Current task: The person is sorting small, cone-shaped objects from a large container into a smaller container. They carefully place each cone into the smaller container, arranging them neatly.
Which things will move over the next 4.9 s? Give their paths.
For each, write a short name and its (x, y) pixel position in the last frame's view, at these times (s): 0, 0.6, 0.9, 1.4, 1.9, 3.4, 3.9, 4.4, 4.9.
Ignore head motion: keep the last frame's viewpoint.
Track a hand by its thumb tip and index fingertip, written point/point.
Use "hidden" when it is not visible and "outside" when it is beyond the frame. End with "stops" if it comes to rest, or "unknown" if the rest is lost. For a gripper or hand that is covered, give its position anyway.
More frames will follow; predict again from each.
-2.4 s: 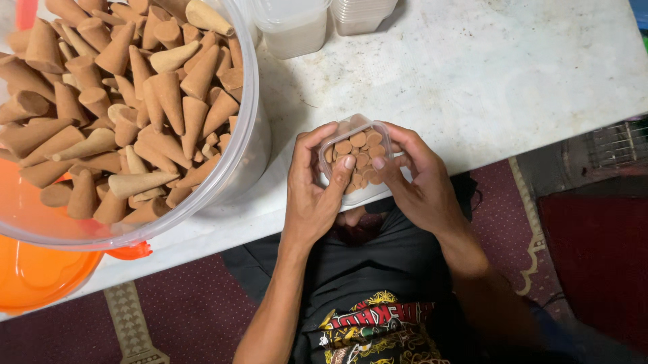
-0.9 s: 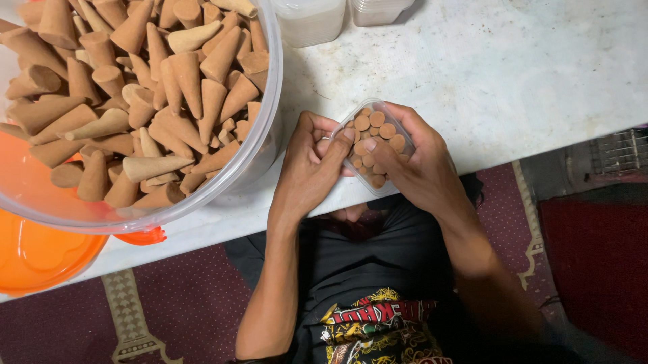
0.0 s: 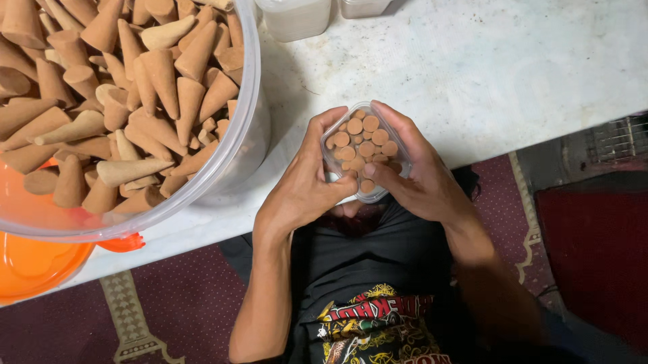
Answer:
small clear tub filled with cones: (363, 150) (369, 149) (366, 151) (367, 152) (364, 153) (362, 128) (358, 150) (375, 163) (379, 164)
left hand: (355, 186)/(351, 116) (365, 186)/(329, 101) (346, 177)/(339, 109) (352, 172)/(345, 113) (353, 176)/(323, 118) (353, 111)/(338, 90) (358, 140)/(324, 90) (380, 175)/(388, 157) (384, 174)/(385, 165)
right hand: (366, 172)/(375, 104) (368, 162)/(377, 104) (371, 158)/(375, 106) (372, 159)/(374, 107) (375, 161)/(377, 107) (402, 128)/(389, 93) (411, 138)/(413, 99) (410, 155)/(401, 144) (407, 169)/(395, 144)

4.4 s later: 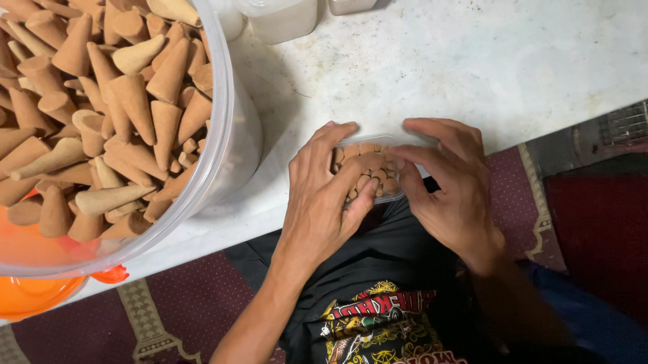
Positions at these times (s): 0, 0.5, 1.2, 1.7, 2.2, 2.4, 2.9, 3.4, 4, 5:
small clear tub filled with cones: (367, 169) (371, 169) (361, 169) (355, 158) (350, 130) (355, 127) (358, 129) (358, 131) (387, 121) (412, 120)
left hand: (371, 182)/(379, 163) (376, 180)/(376, 171) (373, 202)/(347, 156) (372, 183)/(340, 137) (351, 170)/(311, 99) (355, 168)/(324, 100) (355, 170)/(342, 131) (357, 170)/(350, 147) (392, 161)/(382, 99) (410, 157)/(397, 143)
right hand: (403, 158)/(393, 148) (401, 173)/(387, 147) (370, 172)/(361, 156) (383, 156)/(378, 140) (444, 127)/(413, 99) (423, 118)/(398, 88) (390, 119)/(380, 88) (383, 123)/(373, 121) (450, 113)/(416, 105) (469, 124)/(437, 126)

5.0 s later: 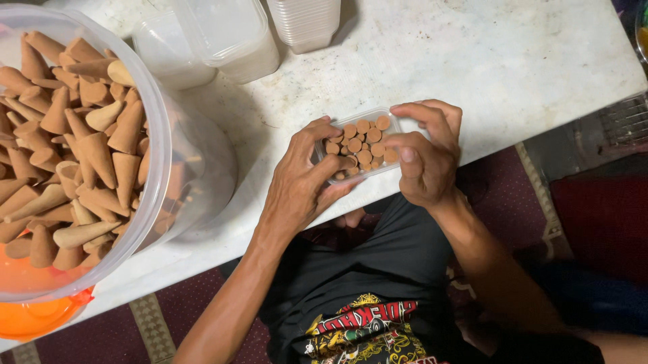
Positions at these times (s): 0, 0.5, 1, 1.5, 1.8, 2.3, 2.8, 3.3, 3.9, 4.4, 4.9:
small clear tub filled with cones: (360, 146) (349, 160) (349, 162) (342, 163) (333, 173) (324, 175) (318, 177) (317, 178) (319, 177) (320, 175) (305, 153)
left hand: (361, 179)/(349, 167) (351, 192)/(341, 149) (359, 194)/(346, 144) (338, 195)/(330, 175) (326, 212)/(310, 179) (322, 211)/(302, 169) (315, 209)/(300, 168) (313, 212)/(297, 169) (317, 215)/(293, 164) (311, 205)/(289, 164) (296, 187)/(269, 137)
right hand: (408, 148)/(388, 149) (390, 151)/(371, 140) (379, 161)/(354, 141) (378, 179)/(368, 168) (356, 199)/(346, 185) (325, 206)/(317, 184) (313, 207)/(309, 194) (308, 213)/(307, 206) (304, 191)/(298, 189) (349, 169)/(344, 145) (341, 147)/(331, 122)

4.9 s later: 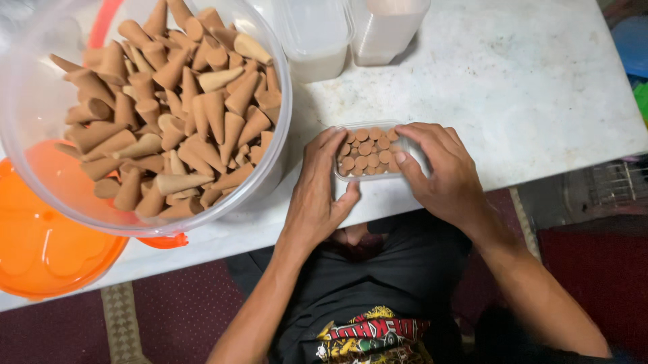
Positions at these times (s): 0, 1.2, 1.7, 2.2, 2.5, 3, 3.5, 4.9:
small clear tub filled with cones: (371, 152) (375, 149) (375, 149) (376, 144) (373, 154) (375, 154) (384, 151) (459, 137)
clear rectangular plastic lid: (316, 19) (399, 124) (373, 143) (374, 142) (372, 154) (374, 154) (383, 152) (457, 133)
left hand: (355, 182)/(344, 131) (333, 121)/(346, 92) (342, 128)/(329, 149) (339, 113)/(343, 108) (336, 132)/(340, 130) (342, 134)/(361, 118) (407, 181)/(377, 118) (435, 126)/(422, 108)
right hand: (402, 152)/(398, 128) (447, 132)/(449, 125) (416, 159)/(415, 118) (397, 125)/(391, 107) (389, 122)/(373, 121) (387, 123)/(371, 124) (387, 122)/(372, 128) (430, 166)/(476, 132)

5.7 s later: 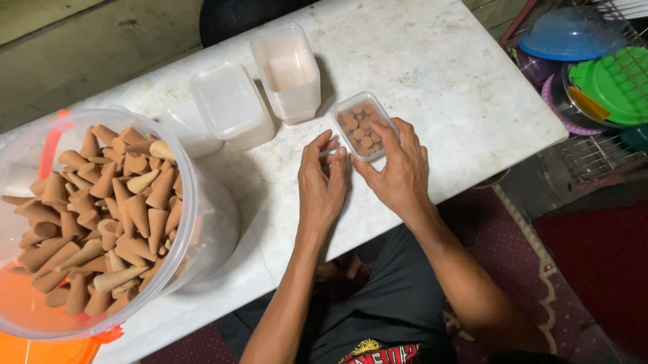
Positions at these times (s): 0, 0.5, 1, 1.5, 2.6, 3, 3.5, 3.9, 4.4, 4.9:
small clear tub filled with cones: (364, 128) (357, 109) (358, 113) stops
clear rectangular plastic lid: (364, 125) (358, 106) (359, 110) stops
small clear plastic tub: (286, 59) (286, 59) (286, 59) (286, 59) (279, 33) (311, 195) (296, 210) (277, 218) stops
left hand: (342, 148)/(330, 133) (338, 138)/(325, 123) (351, 145)/(335, 125) (313, 152)/(296, 135) (265, 121)/(251, 101) (264, 198)/(266, 171) (267, 229)/(253, 202) (250, 258)/(237, 234) outside outside
right hand: (355, 158)/(372, 127) (351, 140)/(364, 106) (359, 149)/(365, 113) (378, 156)/(383, 108) (305, 71)/(297, 72) (345, 188)/(336, 191) (330, 196)/(324, 176) (333, 186)/(328, 170) (84, 257)/(107, 252) (0, 215)/outside

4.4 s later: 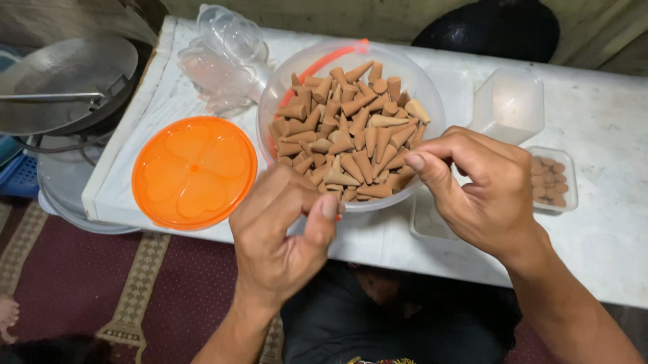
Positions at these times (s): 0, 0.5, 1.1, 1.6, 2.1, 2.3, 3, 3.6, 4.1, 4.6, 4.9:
brown incense cone: hidden hidden (329, 79) (487, 176) (432, 208) (431, 202) (426, 207) (421, 207) (421, 207) hidden hidden
left hand: (327, 193)/(320, 219) (296, 105)/(311, 68) (306, 101)/(314, 80) (489, 227)/(508, 214) (436, 243)/(432, 176) (432, 239)/(423, 173) (431, 240)/(425, 170) (427, 245)/(421, 177) (398, 272)/(404, 234) (324, 102)/(344, 78) (331, 109)/(343, 92)
right hand: (410, 156)/(411, 162) (348, 92)/(333, 67) (344, 82)/(333, 74) (503, 185)/(500, 175) (435, 212)/(431, 212) (428, 206)/(429, 206) (432, 213)/(435, 214) (430, 218)/(438, 214) (465, 181)/(464, 190) (414, 149)/(409, 135) (411, 113)/(405, 95)

